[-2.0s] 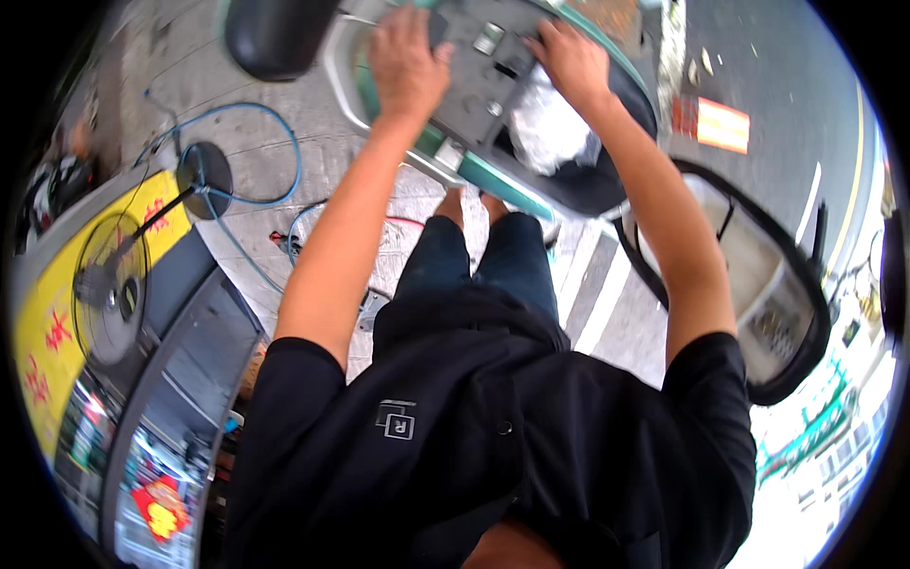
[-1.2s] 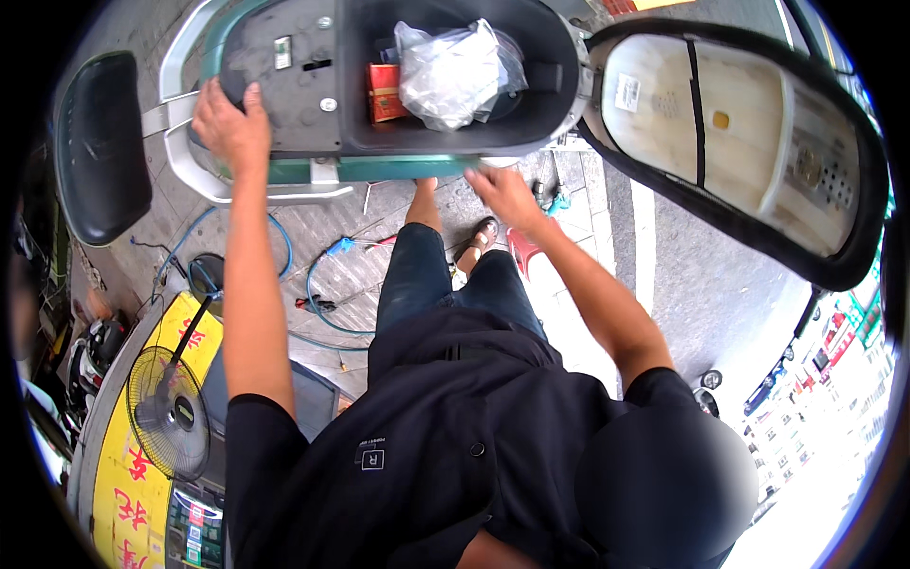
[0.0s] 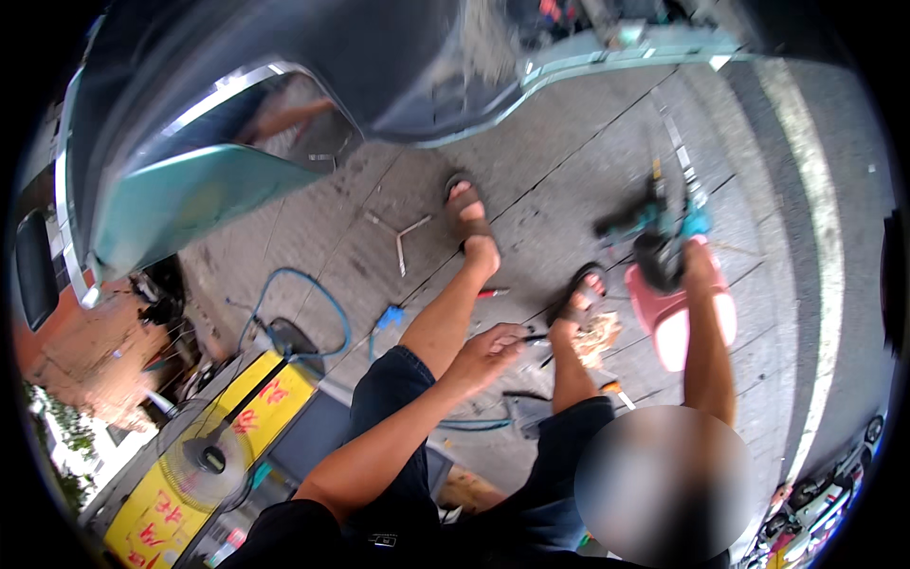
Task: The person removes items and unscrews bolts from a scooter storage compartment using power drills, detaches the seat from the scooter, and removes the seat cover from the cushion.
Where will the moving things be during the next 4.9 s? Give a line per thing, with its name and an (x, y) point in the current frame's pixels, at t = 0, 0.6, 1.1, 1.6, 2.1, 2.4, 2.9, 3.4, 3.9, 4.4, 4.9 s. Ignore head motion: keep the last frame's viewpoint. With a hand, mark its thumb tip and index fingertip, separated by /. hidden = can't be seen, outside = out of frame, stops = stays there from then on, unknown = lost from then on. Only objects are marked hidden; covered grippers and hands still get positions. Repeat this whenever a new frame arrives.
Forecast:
large teal impact wrench: (680, 242) (596, 477) hidden hidden hidden hidden hidden hidden hidden hidden hidden
left hand: (525, 352)/(529, 335) (124, 377)/(144, 408) unknown
right hand: (682, 241)/(680, 247) outside/(534, 549) unknown

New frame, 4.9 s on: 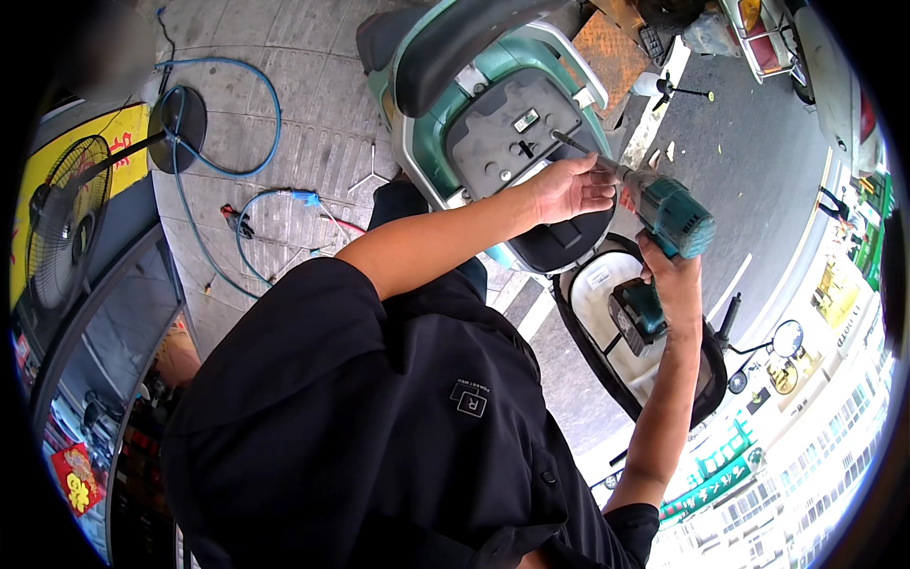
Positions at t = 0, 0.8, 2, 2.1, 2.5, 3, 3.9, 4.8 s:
large teal impact wrench: (663, 235) (636, 259) (417, 320) (422, 324) (523, 348) (565, 246) (545, 232) (573, 260)
clear plastic bag with papers: (540, 186) (540, 186) (540, 186) (540, 186) (545, 204) (513, 168) (539, 182) (539, 182)
left hand: (592, 151)/(607, 170) (583, 147)/(589, 162) (451, 291)/(453, 283) (460, 302)/(466, 295) (576, 272)/(595, 262) (567, 216)/(559, 215) (554, 207)/(535, 198) (547, 224)/(540, 205)
right hand: (647, 238)/(647, 235) (624, 273)/(640, 256) (414, 318)/(417, 312) (416, 325)/(420, 317) (516, 351)/(524, 335) (575, 241)/(569, 243) (547, 218)/(547, 224) (578, 248)/(572, 244)

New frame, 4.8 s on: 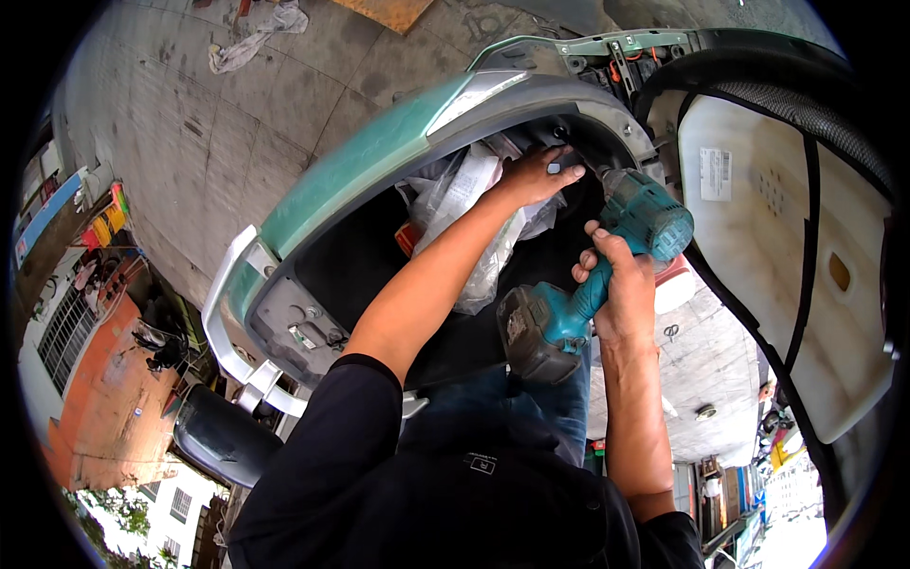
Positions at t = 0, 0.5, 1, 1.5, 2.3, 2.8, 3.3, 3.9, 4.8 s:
large teal impact wrench: (614, 256) (605, 235) (595, 233) (605, 235) (594, 294) (605, 299) (604, 296) (600, 292) (608, 327)
left hand: (583, 174)/(564, 146) (564, 195)/(547, 158) (562, 193)/(547, 154) (571, 185)/(551, 137) (589, 203)/(592, 182) (591, 222)/(591, 191) (589, 223)/(591, 190) (588, 224)/(590, 188) (604, 208)/(605, 193)
right hand: (599, 232)/(595, 225) (593, 219)/(589, 218) (587, 216)/(585, 216) (582, 216)/(583, 211) (578, 277)/(576, 265) (597, 280)/(591, 271) (597, 271)/(594, 264) (594, 269)/(594, 266) (620, 287)/(619, 265)

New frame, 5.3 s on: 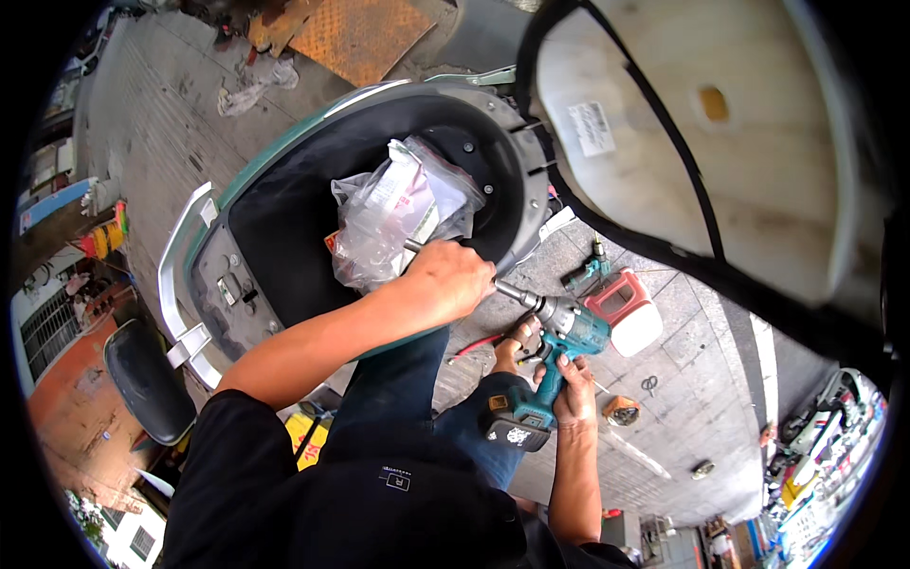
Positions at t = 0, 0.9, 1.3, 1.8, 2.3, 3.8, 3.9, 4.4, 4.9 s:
large teal impact wrench: (560, 353) (633, 475) (582, 372) (557, 344) (568, 336) stops
small green cordless drill: (589, 267) (589, 267) (589, 267) (589, 267) (594, 266) (644, 317) (642, 307) (635, 295) (616, 282)
left hand: (487, 290)/(477, 281) (531, 205)/(524, 187) (531, 320)/(531, 311) (527, 334)/(524, 328) (536, 331)/(531, 325) (562, 205)/(574, 204) (562, 205)/(577, 206) (561, 208)/(574, 209) (557, 210)/(567, 207)
right hand: (562, 357)/(556, 342) (644, 465)/(641, 456) (581, 370)/(575, 365) (559, 342)/(557, 342) (571, 263)/(581, 274) (631, 311)/(630, 302) (631, 307)/(629, 297) (626, 307)/(626, 296) (608, 301)/(623, 282)

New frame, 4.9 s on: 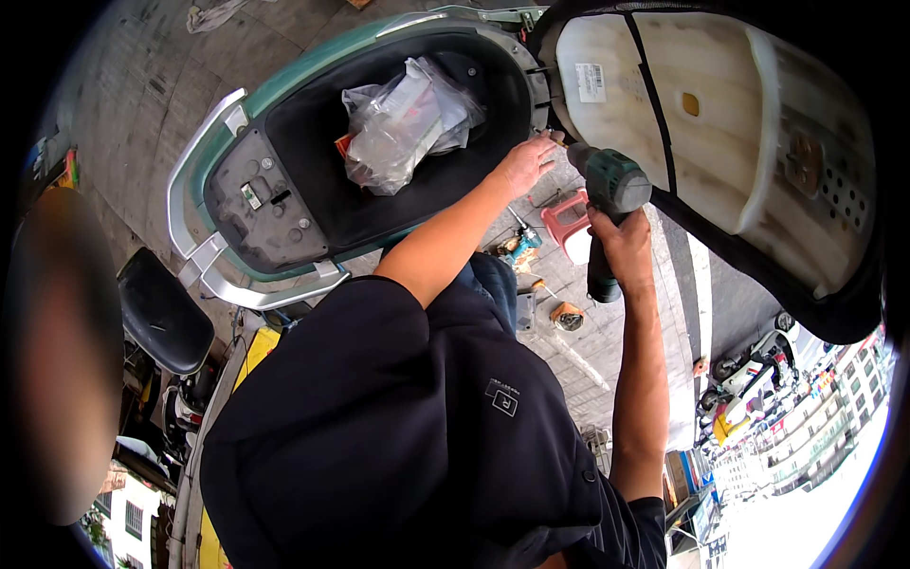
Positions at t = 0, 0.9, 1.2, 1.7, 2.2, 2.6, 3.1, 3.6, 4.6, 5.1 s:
small green cordless drill: (610, 199) (607, 210) (605, 209) (599, 194) (606, 186) (625, 180) (619, 102) (615, 93) (598, 76) (598, 71)
left hand: (546, 137)/(554, 135) (553, 145)/(565, 145) (552, 141)/(563, 142) (548, 137)/(560, 137) (547, 133)/(561, 135) (549, 99)/(565, 103) (533, 51)/(552, 49) (535, 52)/(553, 51) (528, 54)/(547, 55) (535, 65)/(552, 65)
right hand: (594, 211)/(603, 200) (595, 228)/(603, 215) (593, 223)/(596, 210) (589, 211)/(599, 201) (596, 204)/(612, 190) (610, 198)/(624, 173) (605, 114)/(605, 105) (606, 111)/(605, 101) (595, 100)/(603, 92) (596, 97)/(603, 87)

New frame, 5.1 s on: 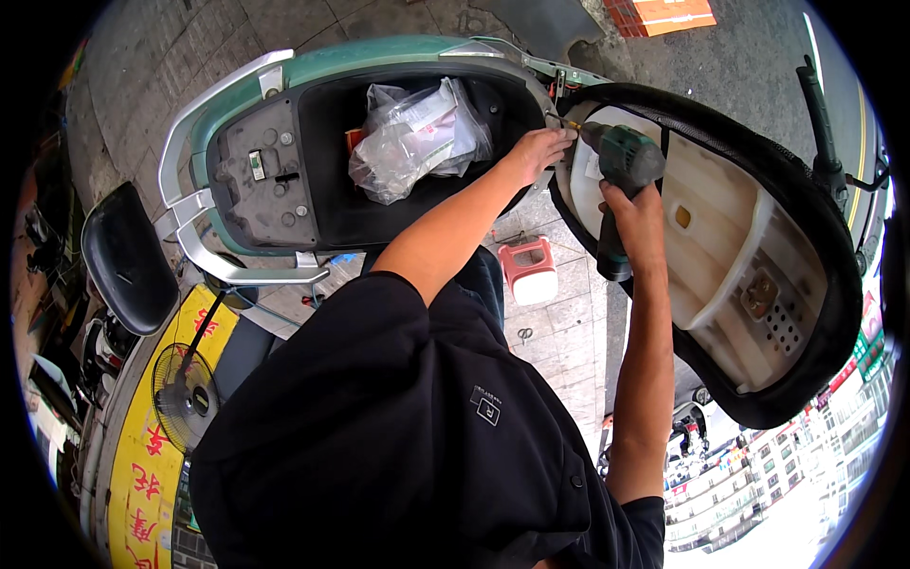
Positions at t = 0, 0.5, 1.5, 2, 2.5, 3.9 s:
small green cordless drill: (626, 174) (623, 172) (516, 329) (525, 336) (532, 343) (482, 350)
clear plastic bag with papers: (415, 139) (409, 135) (436, 227) stops
hinged scooter seat with mesh cover: (711, 245) (711, 245) (712, 254) (581, 164) (465, 83) (675, 136)
left hand: (560, 129)/(573, 133) (447, 148)/(455, 152) (810, 410)/(830, 400) (603, 457)/(660, 405) (171, 207)/(184, 170) (835, 315)/(814, 282)
right hand: (609, 186)/(616, 177) (610, 188)/(620, 170) (515, 326)/(512, 318) (438, 359)/(436, 356) (528, 343)/(529, 338) (467, 349)/(470, 347)

